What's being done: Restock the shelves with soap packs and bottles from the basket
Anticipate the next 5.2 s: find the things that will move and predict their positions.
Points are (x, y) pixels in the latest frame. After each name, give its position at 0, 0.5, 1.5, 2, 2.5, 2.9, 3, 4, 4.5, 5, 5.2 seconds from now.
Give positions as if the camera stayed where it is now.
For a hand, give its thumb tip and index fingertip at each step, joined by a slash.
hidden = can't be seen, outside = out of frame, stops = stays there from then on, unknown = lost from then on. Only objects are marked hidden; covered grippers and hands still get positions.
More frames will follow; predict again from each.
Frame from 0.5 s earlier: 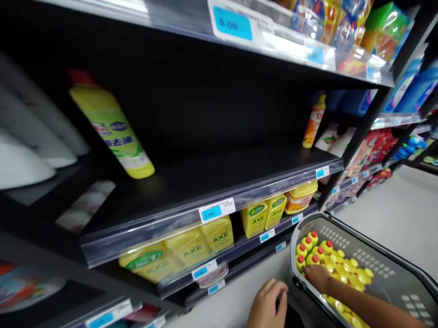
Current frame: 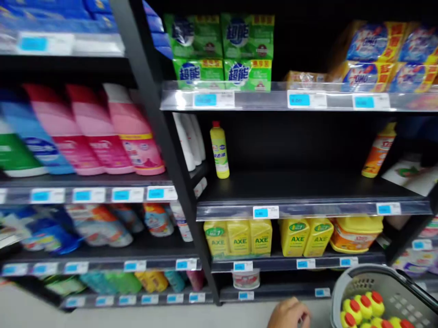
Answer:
yellow dish soap bottle with red cap: hidden hidden (321, 225) (281, 213) (270, 212) (262, 209) (262, 209) (235, 195) (234, 193) (239, 190) (246, 168)
left hand: (301, 323)/(308, 320) (303, 307)/(311, 311) (320, 272)/(295, 242) (279, 255)/(262, 236) (254, 244)/(276, 250) (246, 236)/(268, 248) (246, 236)/(269, 248) (221, 223)/(239, 228) (223, 219)/(240, 225) (229, 219)/(245, 215) (231, 225)/(234, 211)

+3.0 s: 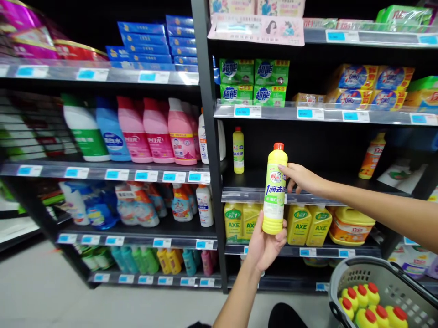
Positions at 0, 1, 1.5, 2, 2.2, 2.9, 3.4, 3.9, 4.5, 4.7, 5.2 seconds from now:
yellow dish soap bottle with red cap: (275, 190) (256, 179) (254, 178) (258, 176) (262, 162) (252, 151) (249, 151) (250, 155) stops
left hand: (263, 209)/(280, 216) (244, 200)/(257, 204) (244, 198)/(257, 203) (251, 194)/(261, 196) (253, 198)/(252, 194) (241, 199)/(243, 195) (242, 199)/(244, 198) (244, 202)/(245, 201) (297, 238)/(289, 227) (299, 246)/(293, 235) (297, 273)/(294, 265)
right hand: (276, 167)/(278, 175) (255, 172)/(258, 168) (252, 170)/(255, 168) (253, 165)/(256, 165) (260, 152)/(261, 154) (248, 149)/(252, 145) (244, 149)/(250, 143) (251, 153)/(255, 145) (375, 282)/(375, 285) (377, 314)/(382, 320) (340, 304)/(346, 303)

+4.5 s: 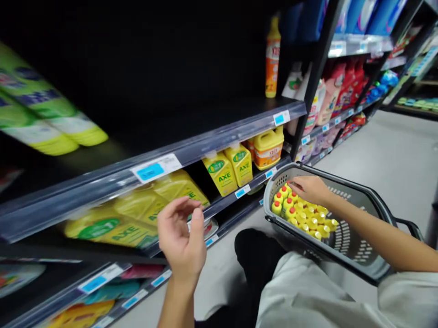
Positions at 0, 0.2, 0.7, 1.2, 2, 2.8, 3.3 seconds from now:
yellow dish soap bottle with red cap: hidden hidden (278, 205) (282, 204) (251, 198) (216, 198) (200, 204)
left hand: (201, 210)/(186, 200) (214, 211)/(203, 202) (233, 222)/(229, 216) (244, 229)/(246, 219) (257, 229)/(244, 213) (216, 224)/(232, 216) (199, 233)/(178, 234)
right hand: (290, 187)/(291, 188) (294, 200)/(297, 201) (276, 207)/(279, 203) (281, 196)/(291, 199) (246, 159)/(259, 171) (238, 202)/(237, 202) (191, 237)/(197, 210)

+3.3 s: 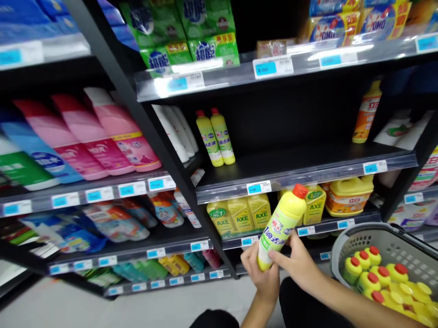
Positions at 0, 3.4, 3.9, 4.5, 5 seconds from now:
yellow dish soap bottle with red cap: (281, 227) (237, 136) stops
left hand: (269, 251)/(258, 243) (258, 165)/(250, 151) (258, 166)/(250, 159) (261, 165)/(251, 158) (261, 168)/(252, 162)

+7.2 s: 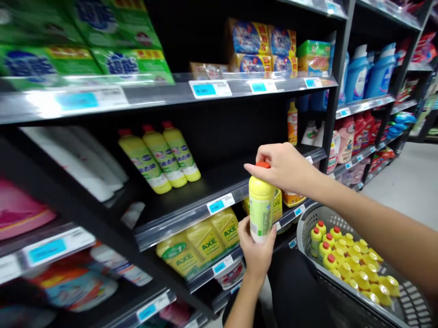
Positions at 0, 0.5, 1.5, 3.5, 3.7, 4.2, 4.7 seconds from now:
yellow dish soap bottle with red cap: (261, 202) (225, 229) (218, 212) (135, 171) (133, 171) (131, 169) (126, 162)
left hand: (274, 225)/(250, 216) (219, 236)/(244, 231) (231, 227)/(218, 211) (150, 175)/(131, 170) (145, 174)/(129, 168) (146, 177)/(124, 166) (162, 184)/(149, 171)
right hand: (247, 165)/(260, 168) (227, 208)/(223, 211) (212, 219)/(219, 196) (223, 240)/(217, 243) (222, 241)/(217, 243) (222, 242)/(217, 244) (221, 245)/(215, 247)

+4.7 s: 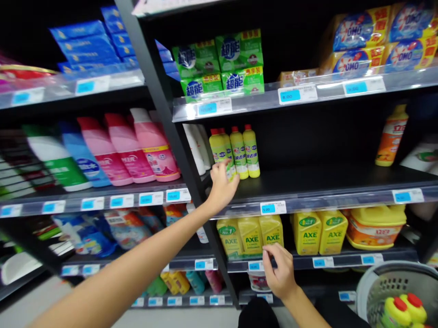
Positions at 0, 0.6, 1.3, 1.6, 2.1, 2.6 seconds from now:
yellow dish soap bottle with red cap: hidden hidden outside outside (435, 327) (369, 281)
left hand: (237, 175)/(232, 163) (279, 294)/(285, 306) (274, 323)/(269, 322) (278, 325)/(272, 322) (294, 308)/(290, 303) outside/(340, 276)
right hand: (266, 252)/(261, 251) (361, 282)/(367, 318) outside outside outside (415, 220)/(405, 197)

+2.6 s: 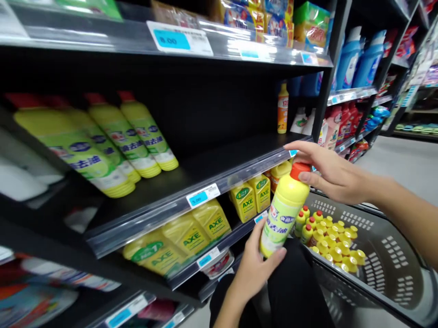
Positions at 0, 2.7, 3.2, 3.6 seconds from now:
yellow dish soap bottle with red cap: (284, 211) (122, 142) stops
right hand: (299, 160)/(293, 147) (125, 157)/(135, 139) (204, 166)/(212, 171) (208, 164)/(216, 172)

